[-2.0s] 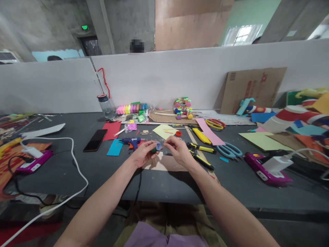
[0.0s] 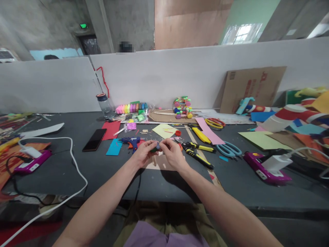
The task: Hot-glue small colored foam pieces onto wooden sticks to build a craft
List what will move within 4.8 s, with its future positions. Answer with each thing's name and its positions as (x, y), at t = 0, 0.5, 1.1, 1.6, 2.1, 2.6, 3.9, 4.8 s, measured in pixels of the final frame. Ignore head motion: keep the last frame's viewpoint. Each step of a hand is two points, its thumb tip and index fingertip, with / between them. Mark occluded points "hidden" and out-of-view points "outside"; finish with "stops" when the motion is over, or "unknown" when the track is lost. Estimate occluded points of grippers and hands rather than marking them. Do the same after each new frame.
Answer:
green bottle cap: (154, 148) (154, 148) (156, 151) (152, 149) (151, 142) (134, 130) (122, 128) (137, 132)
light blue bottle cap: (158, 145) (159, 144) (161, 147) (164, 148) (160, 152) stops
blue hot glue gun: (132, 141) (132, 141) (132, 141) (132, 141) (132, 141) hidden (132, 142) (164, 127)
left hand: (159, 142)/(159, 143) (157, 141)/(159, 140) (160, 145)/(161, 142) (157, 144)/(159, 142) (155, 144)/(157, 140) (139, 132)/(139, 127) (119, 127)/(123, 127) (134, 129)/(139, 132)
right hand: (160, 143)/(160, 147) (169, 139)/(169, 146) (163, 143)/(162, 145) (167, 144)/(167, 148) (167, 145)/(168, 148) (165, 143)/(161, 145) (134, 146)/(137, 145) (161, 137)/(164, 138)

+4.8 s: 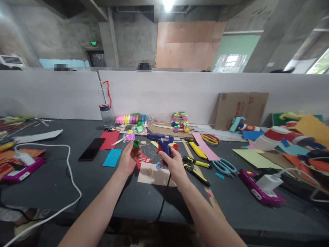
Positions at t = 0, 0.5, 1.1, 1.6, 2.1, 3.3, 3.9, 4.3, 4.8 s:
blue hot glue gun: (162, 141) (160, 142) (157, 147) (160, 149) stops
right hand: (159, 150)/(162, 151) (164, 148)/(157, 153) (164, 153)/(156, 159) (166, 156)/(157, 160) stops

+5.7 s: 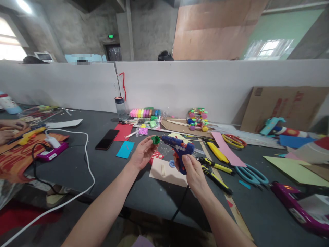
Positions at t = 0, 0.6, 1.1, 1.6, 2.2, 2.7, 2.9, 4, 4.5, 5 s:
right hand: (183, 154)/(175, 159) (183, 153)/(176, 159) (182, 154)/(175, 159) (182, 153)/(175, 159) (181, 154)/(174, 159) (180, 154)/(175, 161) (180, 155)/(174, 162) (179, 156)/(175, 165) (178, 157)/(177, 167) (178, 157)/(177, 167)

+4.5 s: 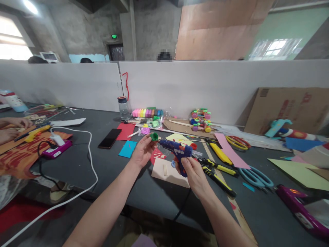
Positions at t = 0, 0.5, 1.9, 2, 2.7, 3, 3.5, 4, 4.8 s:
blue hot glue gun: (176, 148) (176, 148) (177, 149) (177, 149) (178, 148) (178, 148) (178, 148) (180, 147) (170, 143)
left hand: (152, 138)/(151, 134) (152, 138)/(152, 135) (155, 140)/(154, 136) (155, 140)/(155, 136) (156, 141)/(156, 136) (157, 142)/(157, 137) (157, 141)/(157, 137) (156, 141)/(157, 137) (146, 140)/(152, 136)
right hand: (181, 157)/(180, 167) (181, 158)/(179, 168) (181, 158)/(178, 166) (182, 158)/(178, 166) (183, 157)/(177, 164) (183, 157)/(178, 163) (184, 156)/(178, 162) (185, 155)/(179, 161) (165, 145)/(163, 153)

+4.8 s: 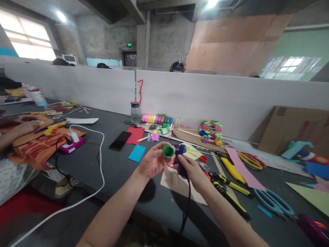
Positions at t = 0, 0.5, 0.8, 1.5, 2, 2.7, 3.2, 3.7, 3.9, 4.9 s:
green bottle cap: (168, 152) (130, 126) (162, 140) (185, 157) (191, 164) (191, 165) stops
light blue bottle cap: (186, 175) (186, 175) (186, 175) (192, 172) (200, 168) stops
blue hot glue gun: (180, 152) (136, 161) (130, 164) stops
left hand: (164, 148)/(168, 145) (124, 124)/(129, 123) (157, 139)/(159, 134) (184, 159)/(184, 153) (190, 164)/(189, 160) (189, 165)/(189, 161) (190, 167)/(189, 162) stops
right hand: (178, 155)/(174, 162) (139, 167)/(142, 163) (149, 165)/(148, 162) (188, 174)/(186, 168) (191, 171)/(190, 162) (194, 172)/(194, 164) (195, 172)/(195, 166) stops

